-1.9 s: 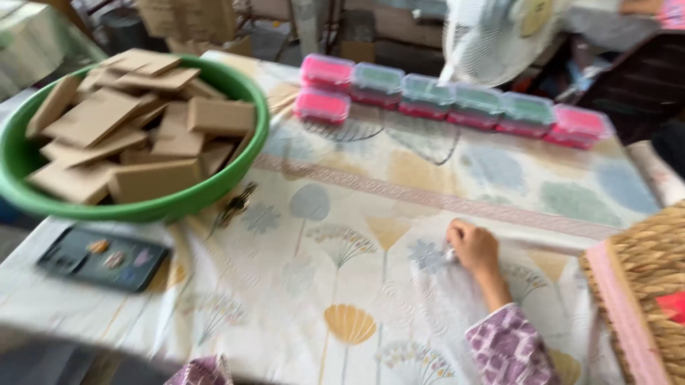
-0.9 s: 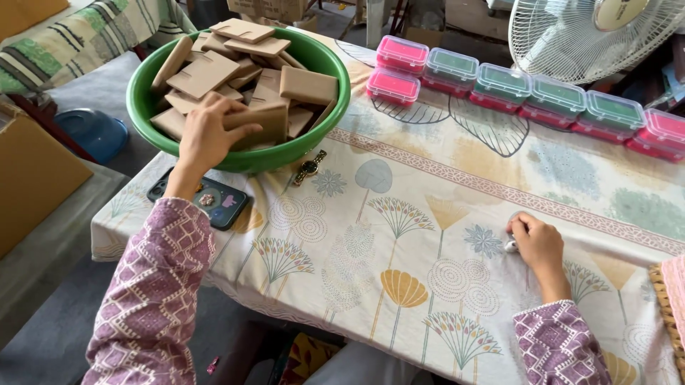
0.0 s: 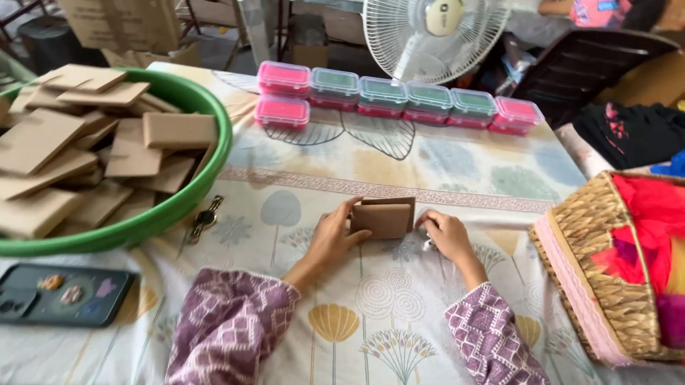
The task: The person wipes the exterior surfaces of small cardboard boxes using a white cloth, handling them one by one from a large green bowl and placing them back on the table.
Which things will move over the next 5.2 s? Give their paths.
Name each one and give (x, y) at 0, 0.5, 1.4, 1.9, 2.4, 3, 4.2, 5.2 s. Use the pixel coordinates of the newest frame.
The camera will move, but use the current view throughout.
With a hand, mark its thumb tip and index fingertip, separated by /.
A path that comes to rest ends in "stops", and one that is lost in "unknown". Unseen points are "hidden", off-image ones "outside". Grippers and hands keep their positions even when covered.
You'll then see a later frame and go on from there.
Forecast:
white cloth: (428, 245) (429, 240) (452, 243) (459, 239) (461, 238) (427, 243) (431, 230) (377, 237)
plain small cardboard box: (381, 220) (379, 222) (367, 208) (364, 199) (378, 215) (378, 215) (378, 215) (354, 232)
small cardboard box with printed mark: (392, 202) (404, 210) (427, 201) (429, 198) (443, 190) (391, 245) (330, 189) (328, 193)
left hand: (371, 235)/(365, 201) (361, 231)/(357, 201) (347, 209)/(341, 193) (347, 214)/(342, 199) (347, 214)/(352, 202) (379, 264)/(367, 208) (363, 223)/(347, 195) (372, 267)/(364, 209)
right hand: (424, 219)/(418, 225) (421, 216)/(420, 216) (440, 206)/(434, 212) (452, 203)/(448, 210) (455, 198)/(445, 201) (405, 231)/(410, 219) (436, 206)/(439, 201) (375, 244)/(370, 234)

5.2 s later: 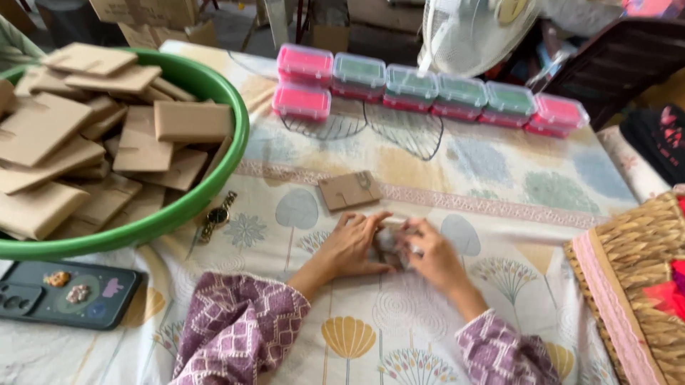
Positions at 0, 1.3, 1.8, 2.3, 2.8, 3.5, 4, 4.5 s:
white cloth: (400, 242) (409, 235) (418, 235) (419, 230) (394, 238) (410, 244) (433, 244) (411, 249)
plain small cardboard box: (386, 244) (408, 239) (411, 239) (399, 236) (403, 228) (406, 231) (407, 233) (397, 240)
left hand: (393, 273)/(389, 210) (396, 273)/(391, 215) (397, 270)/(393, 216) (397, 270)/(391, 215) (395, 270)/(392, 216) (399, 255)/(394, 211) (401, 269)/(398, 219) (400, 281)/(401, 219)
right hand: (397, 249)/(393, 238) (410, 248)/(403, 235) (417, 244)/(412, 236) (419, 236)/(414, 226) (406, 247)/(397, 233) (397, 260)/(395, 227) (426, 227)/(427, 232) (410, 243)/(413, 230)

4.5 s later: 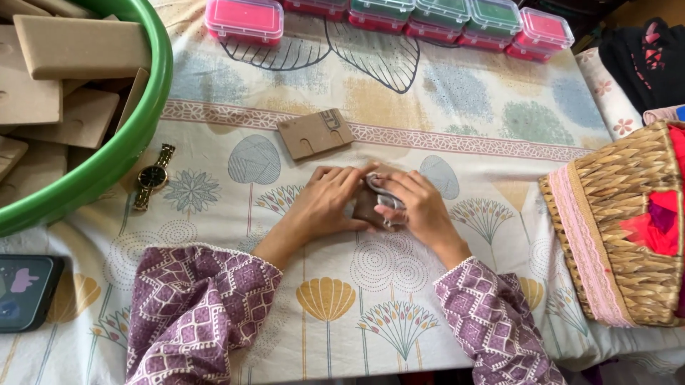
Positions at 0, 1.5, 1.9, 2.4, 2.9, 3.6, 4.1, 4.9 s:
white cloth: (385, 199) (411, 182) (410, 183) (411, 185) (397, 179) (357, 178) (383, 169) (371, 173)
plain small cardboard box: (375, 199) (378, 188) (377, 185) (377, 186) (373, 189) (372, 186) (370, 188) (367, 195)
left hand: (373, 234)/(374, 166) (373, 218)/(363, 171) (371, 218)/(358, 171) (368, 197)/(357, 157) (365, 209)/(353, 152) (365, 207)/(356, 150) (364, 207)/(354, 151) (354, 179)/(355, 152)
right hand: (384, 193)/(387, 177) (402, 188)/(404, 181) (402, 186)/(404, 178) (407, 176)/(412, 175) (393, 185)/(385, 167) (378, 191)/(366, 179) (386, 186)/(375, 173) (352, 219)/(364, 172)

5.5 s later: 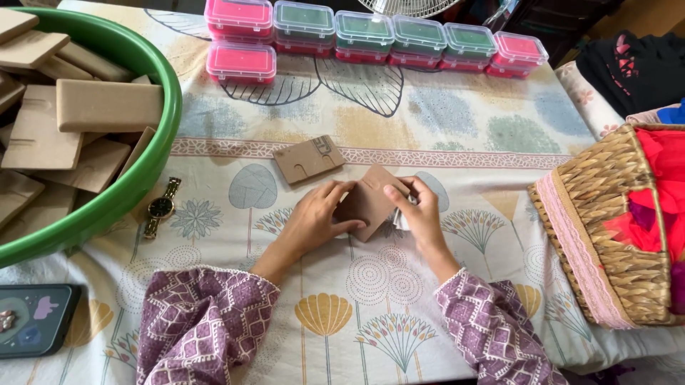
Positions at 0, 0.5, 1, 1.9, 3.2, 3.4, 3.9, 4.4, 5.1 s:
white cloth: (401, 217) (365, 194) (370, 197) (381, 200) (358, 189) (387, 172) (393, 184) (369, 204) (381, 199)
plain small cardboard box: (371, 202) (366, 206) (363, 207) (362, 200) (362, 198) (361, 202) (362, 201) (357, 210) (361, 209)
left hand: (363, 227)/(354, 185) (365, 244)/(356, 187) (359, 240)/(349, 188) (353, 218)/(351, 191) (359, 230)/(350, 188) (357, 227)/(351, 188) (358, 235)/(349, 182) stops
right hand: (393, 188)/(395, 184) (368, 216)/(363, 206) (383, 216)/(371, 199) (381, 219)/(369, 195) (365, 209)/(361, 195) (389, 193)/(388, 184) (391, 198)/(389, 190) (372, 216)/(368, 207) (387, 203)/(378, 196)

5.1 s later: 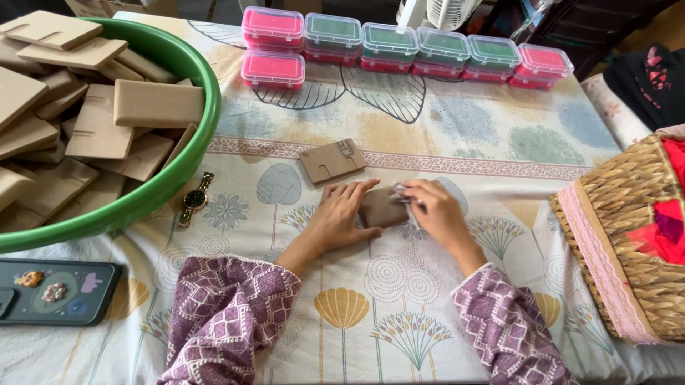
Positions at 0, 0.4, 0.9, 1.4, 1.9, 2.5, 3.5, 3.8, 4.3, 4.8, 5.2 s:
white cloth: (402, 199) (388, 202) (399, 196) (407, 193) (397, 199) (431, 195) (402, 191) (377, 215) (375, 214) (387, 214) (404, 203)
left hand: (380, 236)/(376, 179) (380, 233)/(376, 179) (381, 231)/(375, 178) (381, 232)/(376, 178) (383, 221)/(375, 180) (375, 203)/(377, 190) (383, 242)/(373, 176) (380, 241)/(373, 177) (379, 241)/(373, 179) (379, 239)/(374, 180) (381, 220)/(368, 182)
right hand: (408, 203)/(400, 197) (398, 210)/(388, 202) (405, 203)/(394, 197) (411, 201)/(400, 191) (400, 221)/(392, 192) (410, 205)/(423, 189) (412, 202)/(400, 192) (389, 216)/(377, 206) (391, 218)/(379, 212) (395, 219)/(389, 216) (397, 215)/(399, 200)

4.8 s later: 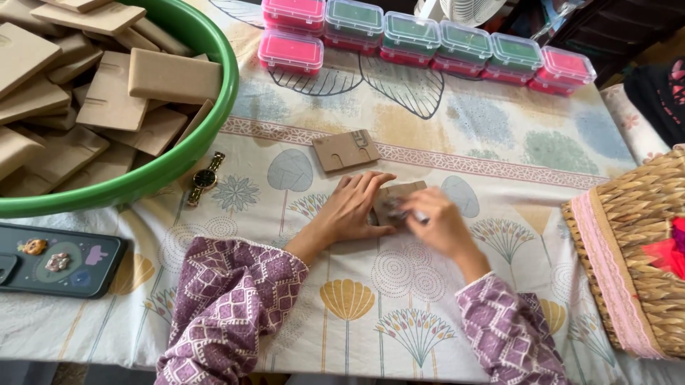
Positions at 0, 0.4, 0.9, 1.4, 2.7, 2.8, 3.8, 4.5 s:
white cloth: (400, 209) (419, 199) (450, 203) (392, 198) (404, 200) (404, 194) (397, 195) (420, 184)
left hand: (392, 233)/(391, 173) (396, 214)/(385, 175) (384, 192)/(386, 170) (396, 238)/(392, 168) (394, 226)/(388, 175) (394, 222)/(386, 173) (389, 207)/(387, 165) (395, 229)/(397, 175)
right hand: (408, 214)/(402, 210) (411, 210)/(414, 195) (423, 199)/(432, 182) (402, 210)/(398, 201) (397, 227)/(398, 199) (401, 227)/(400, 194) (397, 206)/(406, 184) (423, 199)/(419, 183)

